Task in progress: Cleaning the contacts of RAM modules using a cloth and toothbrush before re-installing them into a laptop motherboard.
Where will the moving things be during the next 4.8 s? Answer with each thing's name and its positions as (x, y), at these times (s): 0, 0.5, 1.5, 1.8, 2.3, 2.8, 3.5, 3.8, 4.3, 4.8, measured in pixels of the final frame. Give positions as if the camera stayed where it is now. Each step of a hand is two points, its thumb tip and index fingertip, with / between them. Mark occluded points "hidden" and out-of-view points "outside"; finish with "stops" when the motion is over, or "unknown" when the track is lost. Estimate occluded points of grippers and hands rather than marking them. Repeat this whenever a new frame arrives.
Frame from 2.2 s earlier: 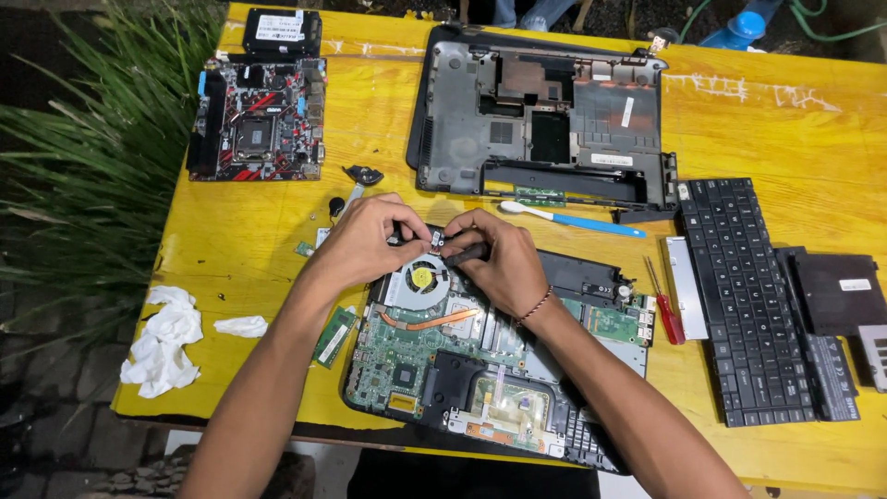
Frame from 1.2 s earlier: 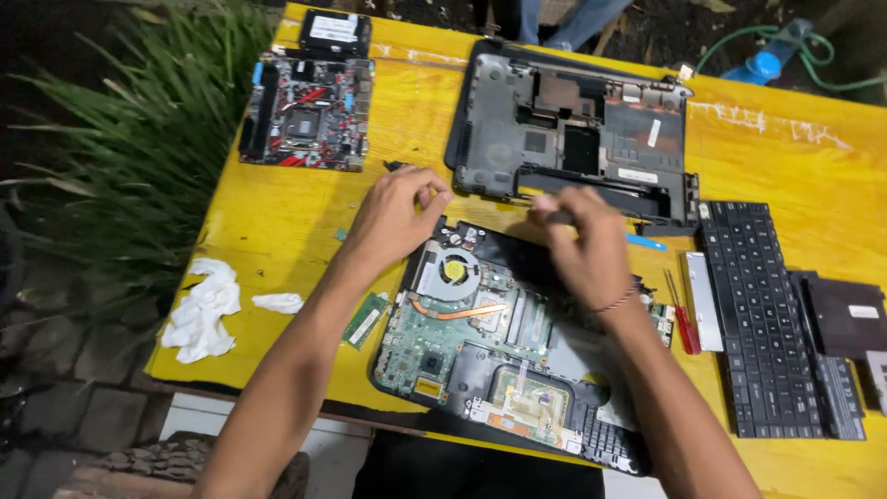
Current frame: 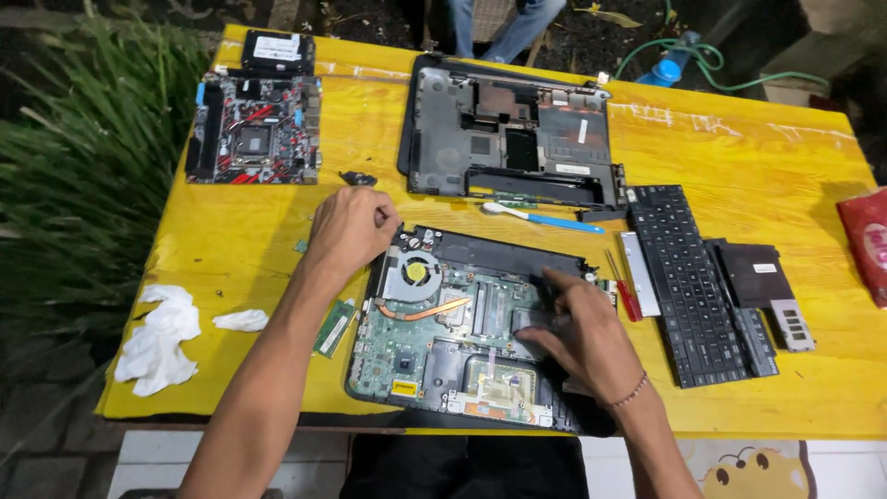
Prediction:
black-handled screwdriver: (557, 322) (611, 364) (620, 365) (618, 363) (639, 363) (639, 363) (637, 364) (635, 363) (636, 360) (667, 359)
left hand: (386, 223)/(387, 233) (386, 223)/(388, 228) (385, 232)/(383, 236) (408, 220)/(397, 196) (571, 299)/(574, 274) (572, 301)/(574, 271) (558, 302)/(578, 279) (521, 262)/(529, 233) (441, 241)/(433, 223) (416, 233)/(436, 223)
right hand: (523, 333)/(558, 317) (593, 334)/(611, 357) (604, 337)/(614, 356) (604, 336)/(614, 358) (624, 335)/(634, 360) (624, 335)/(634, 360) (623, 335)/(632, 359) (620, 337)/(631, 361) (616, 334)/(631, 360) (639, 337)/(655, 352)

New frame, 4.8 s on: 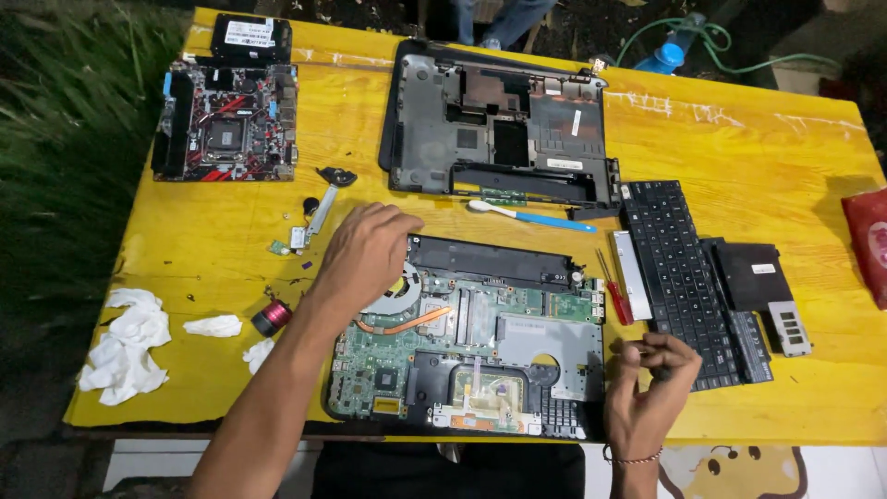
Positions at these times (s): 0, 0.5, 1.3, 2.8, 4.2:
black-handled screwdriver: (660, 371) (656, 370) (630, 359) hidden (622, 334)
red-handled screwdriver: (614, 294) (614, 294) (614, 294) (615, 296) (599, 375)
left hand: (400, 235)/(422, 224) (406, 236)/(407, 231) (405, 243)/(395, 241) (399, 249)/(393, 238) (391, 234)/(388, 228)
right hand: (632, 348)/(648, 363) (648, 363)/(653, 356) (623, 343)/(634, 334) (622, 321)/(635, 314) (604, 388)/(610, 380)

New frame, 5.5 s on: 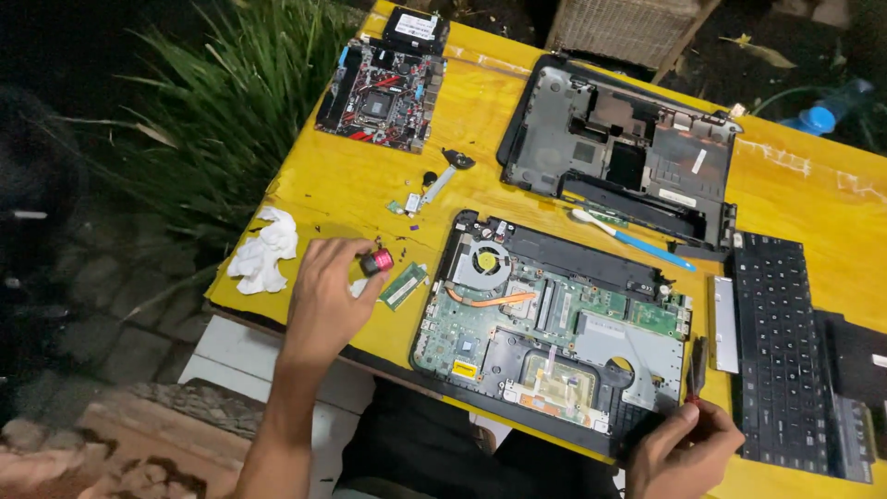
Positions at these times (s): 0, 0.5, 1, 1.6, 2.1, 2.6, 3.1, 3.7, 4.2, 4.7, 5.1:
red-handled screwdriver: (690, 402) (691, 401) (690, 400) (690, 402) (688, 400) (689, 398) (688, 399) (689, 402) (691, 402) (596, 291) (576, 281)
red wire spool with black ends: (376, 262) (354, 212) (356, 192) stops
left hand: (385, 275)/(372, 247) (358, 222)/(356, 191) (371, 211)/(357, 165) (378, 270)/(379, 265) (382, 270)/(383, 269) (366, 248)/(370, 238) (371, 241)/(369, 246) (510, 239)/(505, 224) (531, 229)/(536, 224) (532, 243)/(538, 243) (530, 242)/(538, 243)
right hand: (696, 409)/(703, 406) (695, 410)/(703, 405) (694, 410)/(700, 406) (697, 408)/(703, 406) (697, 409)/(701, 407) (696, 410)/(700, 407) (694, 409)/(698, 405) (692, 410)/(699, 406) (684, 397)/(692, 392) (591, 294)/(591, 286) (575, 283)/(574, 277)

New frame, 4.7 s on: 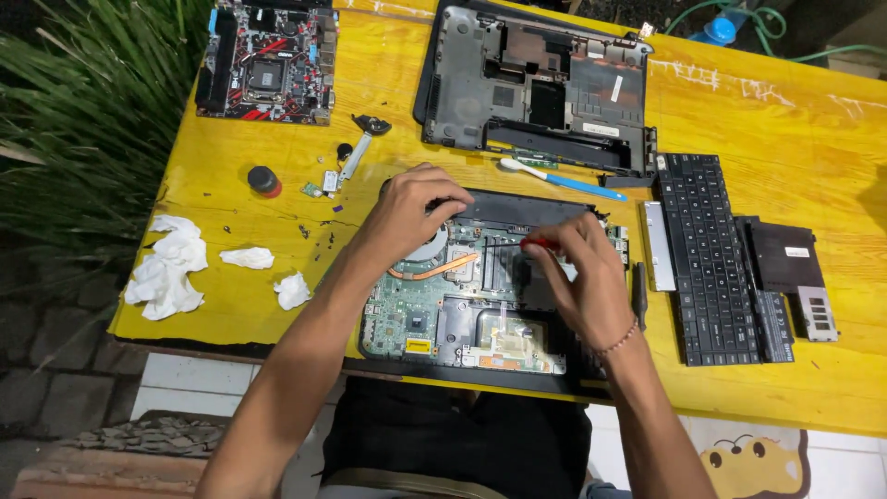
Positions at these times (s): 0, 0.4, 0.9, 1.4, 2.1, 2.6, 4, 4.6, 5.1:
red-handled screwdriver: (535, 243) (514, 236) (495, 233) hidden hidden hidden (613, 311) stops
left hand: (465, 204)/(471, 203) (463, 203)/(471, 203) (464, 203)/(470, 203) (459, 205)/(467, 201) (458, 205)/(466, 203) (458, 205)/(465, 203) (330, 222)/(329, 217) (307, 236)/(307, 213) (341, 280)/(333, 258)
right hand: (531, 246)/(529, 238) (513, 238)/(512, 232) (505, 235)/(502, 236) (489, 232)/(481, 228) (493, 236)/(479, 229) (492, 237)/(481, 231) (612, 312)/(612, 314) stops

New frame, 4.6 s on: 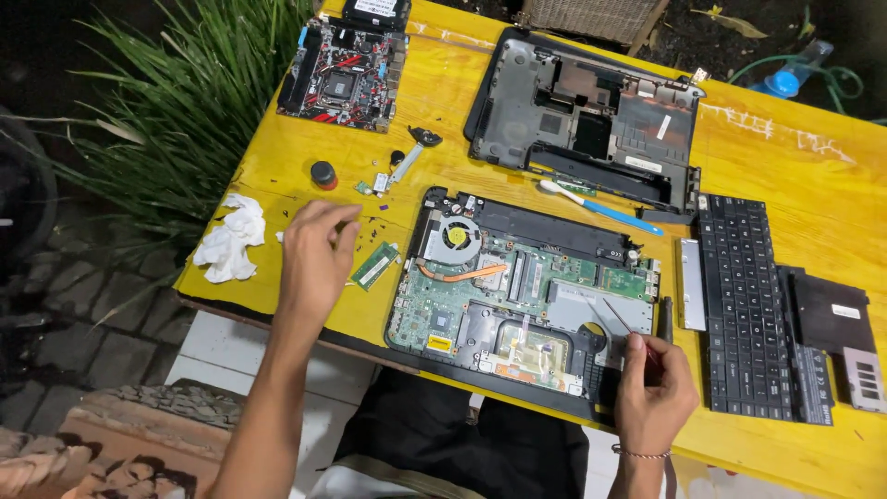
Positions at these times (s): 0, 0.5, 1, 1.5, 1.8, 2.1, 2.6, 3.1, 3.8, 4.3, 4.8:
red-handled screwdriver: (642, 344) (641, 342) (641, 341) (640, 336) (653, 340) (669, 341) (632, 337) (624, 327) (622, 334) stops
green RAM module: (374, 265) (375, 268) (374, 268) (369, 265) (358, 279) (426, 257) (558, 239) (553, 232) (550, 236) (552, 222) (549, 219)
small crumpled white tissue: (335, 278) (335, 278) (335, 278) (335, 278) (335, 278) (335, 278) (335, 278) (335, 278) (334, 285) (399, 220) (588, 209)
left hand: (356, 226)/(358, 205) (379, 269)/(376, 248) (387, 272)/(372, 249) (379, 269)/(372, 247) (373, 267)/(367, 254) (424, 270)/(416, 245) (555, 246)/(563, 228) (551, 238)/(554, 217) (544, 239)/(560, 215) (551, 219)/(560, 187) (551, 217)/(551, 187)
right hand: (637, 340)/(637, 342) (641, 342)/(639, 344) (643, 343)/(641, 338) (647, 344)/(641, 337) (659, 345)/(652, 340) (668, 346)/(667, 347) (620, 333)/(635, 331) (632, 331)/(642, 332) (349, 290)/(347, 279) (379, 224)/(380, 203) (575, 208)/(579, 194)

